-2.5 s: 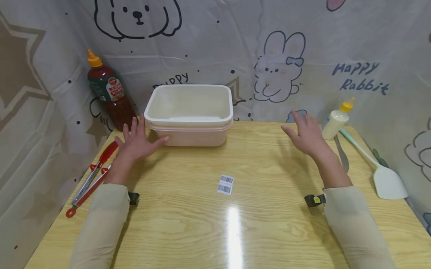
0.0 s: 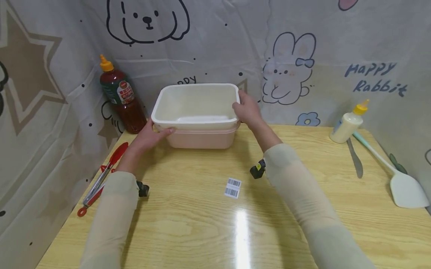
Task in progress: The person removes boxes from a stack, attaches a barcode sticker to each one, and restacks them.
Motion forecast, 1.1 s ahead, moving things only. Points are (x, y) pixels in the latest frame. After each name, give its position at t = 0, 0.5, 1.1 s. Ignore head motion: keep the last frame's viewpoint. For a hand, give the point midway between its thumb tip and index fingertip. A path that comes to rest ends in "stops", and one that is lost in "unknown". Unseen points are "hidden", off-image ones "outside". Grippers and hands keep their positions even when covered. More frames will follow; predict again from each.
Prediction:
white plastic box: (197, 107) (193, 101) (204, 80)
right hand: (236, 97) (236, 85) (253, 61)

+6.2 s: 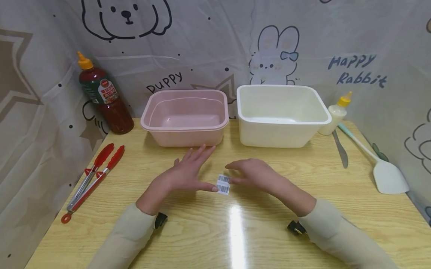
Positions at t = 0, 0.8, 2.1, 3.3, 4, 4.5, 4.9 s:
small white sticker backing sheet: (224, 185) (222, 183) (227, 172) (230, 155) stops
barcode sticker: (224, 179) (223, 178) (227, 171) (231, 154) stops
left hand: (216, 166) (216, 177) (215, 176) (224, 152) stops
right hand: (227, 174) (226, 181) (229, 171) (231, 160) (233, 153) stops

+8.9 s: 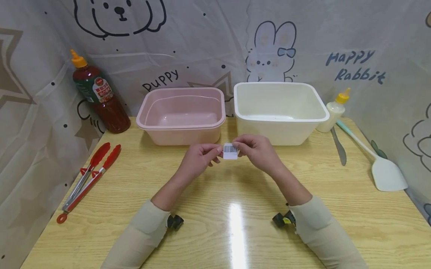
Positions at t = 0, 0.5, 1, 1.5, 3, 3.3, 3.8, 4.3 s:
small white sticker backing sheet: (230, 153) (230, 156) (228, 159) (226, 164) (226, 183) stops
barcode sticker: (230, 149) (229, 151) (229, 148) (232, 144) (220, 144) (215, 143) (207, 142) (198, 141)
left hand: (223, 148) (222, 152) (221, 154) (221, 160) (215, 142) (210, 142) (202, 142) (192, 141)
right hand: (232, 144) (230, 146) (231, 144) (234, 141) (223, 140) (220, 140) (215, 142) (207, 142)

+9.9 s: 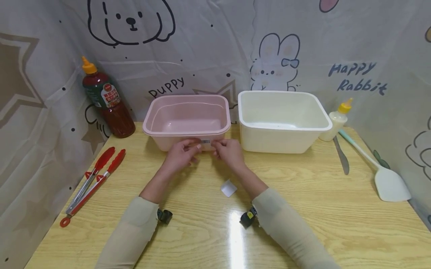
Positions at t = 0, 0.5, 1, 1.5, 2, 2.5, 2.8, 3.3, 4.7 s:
right hand: (212, 144) (209, 142) (209, 142) (210, 143) (210, 144) (212, 143) (208, 145) (210, 145) (220, 152)

